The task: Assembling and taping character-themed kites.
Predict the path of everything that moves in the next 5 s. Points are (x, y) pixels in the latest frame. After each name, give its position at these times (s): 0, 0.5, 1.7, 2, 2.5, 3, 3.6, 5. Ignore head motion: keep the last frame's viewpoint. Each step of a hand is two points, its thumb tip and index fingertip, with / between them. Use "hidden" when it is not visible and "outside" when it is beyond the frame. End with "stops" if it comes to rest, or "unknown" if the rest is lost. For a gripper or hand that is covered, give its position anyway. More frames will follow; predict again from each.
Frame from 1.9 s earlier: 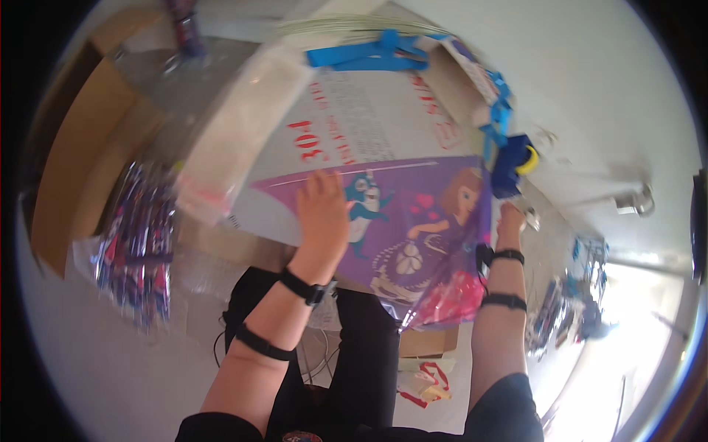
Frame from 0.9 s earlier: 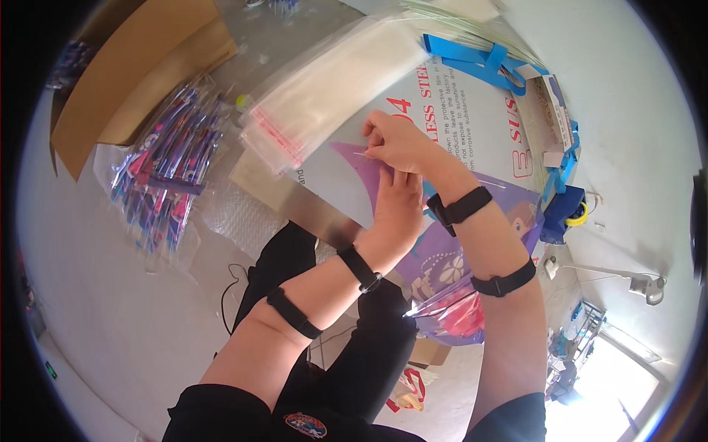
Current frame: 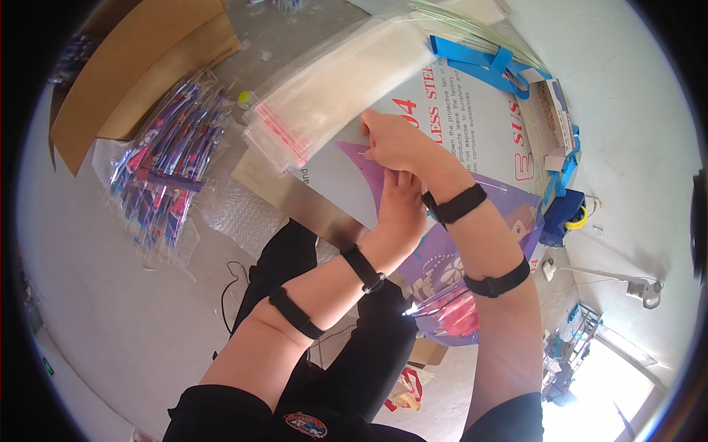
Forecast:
thin white kite rod: hidden hidden hidden (575, 206) (492, 310) (502, 281) (499, 283) (508, 278)
left hand: (418, 195)/(425, 171) (414, 195)/(416, 176) (414, 167)/(413, 157) (410, 166)/(410, 154) (468, 267)/(461, 270) (479, 309)/(472, 308) (476, 309)/(473, 307) (471, 306)/(467, 303)
right hand: (368, 152)/(371, 132) (374, 158)/(388, 134) (537, 172)/(539, 168) (589, 219)/(590, 218) (536, 293)/(535, 291) (515, 263)/(513, 259) (546, 240)/(544, 237) (460, 334)/(459, 333)

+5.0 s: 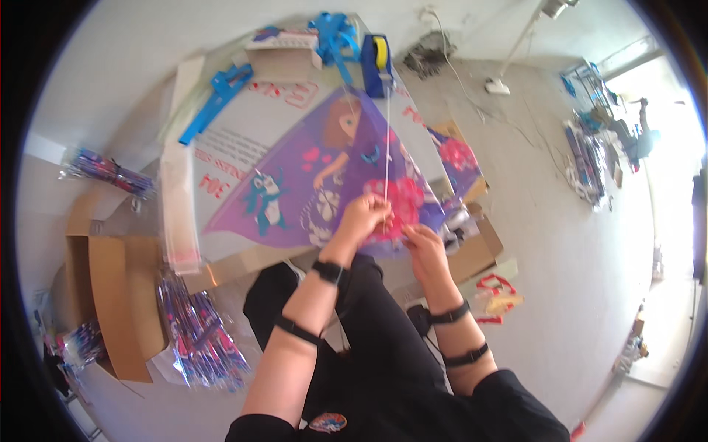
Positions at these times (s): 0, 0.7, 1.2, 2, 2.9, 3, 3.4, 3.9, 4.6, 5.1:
long strip of clear tape: (399, 166) (402, 163) (404, 163) (281, 188) (253, 173) (254, 173) (261, 169) stops
left hand: (388, 203)/(388, 204) (329, 79)/(334, 86) (394, 88)/(386, 94) (204, 222)/(201, 217) (201, 225)/(200, 225) (200, 226)/(201, 226) (209, 221)/(208, 222) (212, 224)/(213, 227) (217, 227)/(214, 228) (217, 228)/(218, 230)
right hand: (409, 228)/(407, 229) (418, 240)/(416, 242) (417, 236)/(416, 238) (387, 171)/(383, 165) (321, 108)/(320, 105) (322, 107)/(323, 106) (326, 107)/(327, 106) (328, 110)/(330, 104) (328, 110)/(330, 110) (326, 112)/(328, 112)

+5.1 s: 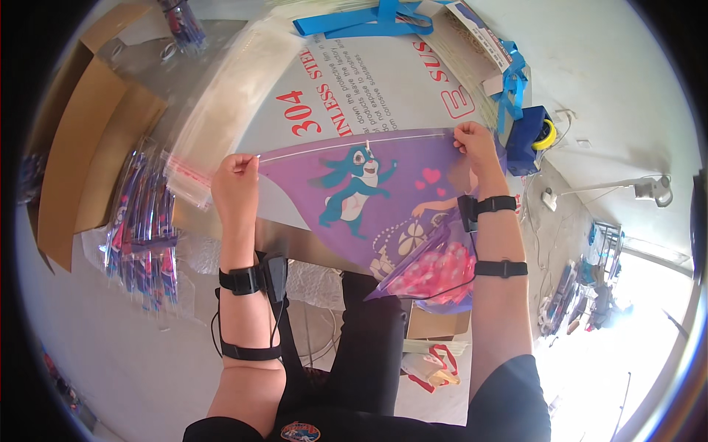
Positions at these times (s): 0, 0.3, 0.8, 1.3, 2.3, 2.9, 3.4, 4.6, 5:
left hand: (253, 160)/(251, 162) (254, 159)/(252, 162) (255, 160)/(252, 162) (254, 159)/(251, 162) (258, 159)/(251, 162) (262, 161)/(251, 163) (262, 162)/(248, 162) (340, 163)/(347, 146) (359, 167)/(365, 145)
right hand: (453, 130)/(454, 132) (451, 130)/(451, 131) (450, 130)/(451, 130) (449, 131)/(450, 131) (449, 132)/(450, 131) (446, 133)/(451, 132) (444, 133)/(451, 133) (418, 142)/(410, 129) (392, 156)/(378, 144)

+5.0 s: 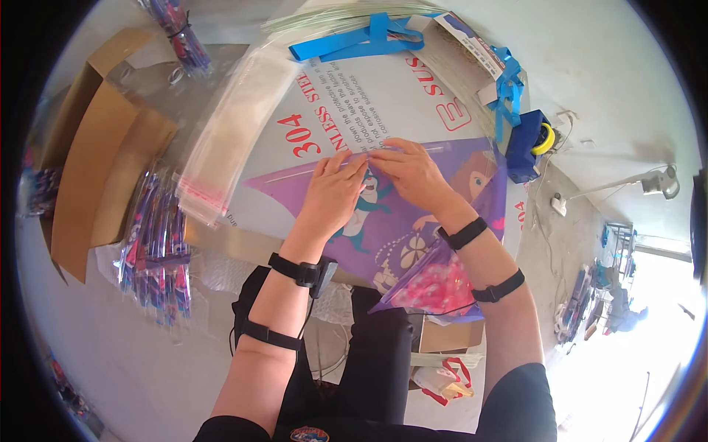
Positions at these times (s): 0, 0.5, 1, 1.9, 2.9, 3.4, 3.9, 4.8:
left hand: (360, 185)/(364, 164) (343, 186)/(349, 167) (267, 213)/(264, 189) (305, 195)/(294, 163) (316, 192)/(306, 160) (346, 149)/(348, 144) (350, 153)/(357, 147) (354, 163)/(369, 153)
right hand: (391, 173)/(377, 162) (414, 171)/(398, 160) (451, 163)/(441, 150) (535, 169)/(535, 172) (520, 183)/(520, 184) (391, 153)/(388, 151) (379, 160)/(391, 151) (379, 161)/(394, 151)

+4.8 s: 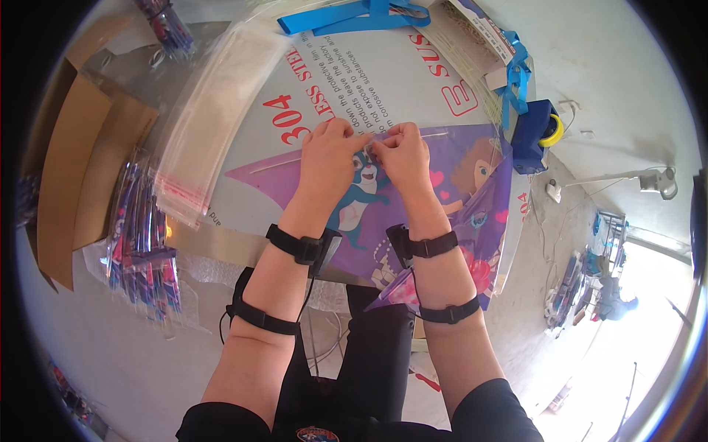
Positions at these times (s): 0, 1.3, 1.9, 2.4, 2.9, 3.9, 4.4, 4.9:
left hand: (350, 148)/(367, 137) (350, 148)/(367, 142) (337, 150)/(359, 125) (339, 145)/(353, 123) (340, 143)/(353, 119) (334, 142)/(339, 118) (336, 145)/(345, 133) (331, 148)/(351, 139)
right hand: (376, 145)/(393, 134) (370, 154)/(396, 141) (490, 144)/(492, 144) (539, 155)/(536, 156) (538, 169)/(537, 168) (362, 145)/(373, 129) (361, 147)/(378, 134) (360, 146)/(378, 134)

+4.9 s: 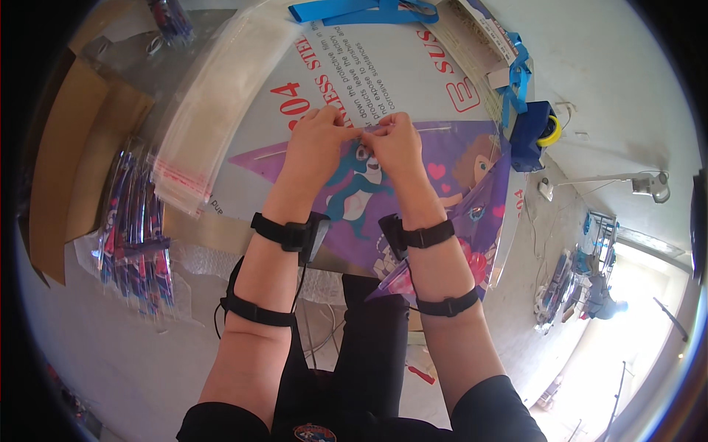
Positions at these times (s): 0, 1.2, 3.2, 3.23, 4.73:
purple princess kite: (392, 201) (402, 200) (434, 233) stops
left hand: (336, 138)/(358, 130) (343, 137)/(366, 128) (297, 353)/(322, 341) (294, 349)/(319, 338) (270, 314)/(303, 319)
right hand: (365, 137)/(383, 126) (368, 143)/(395, 133) (383, 366)/(367, 371) (383, 365)/(366, 369) (415, 344)/(398, 337)

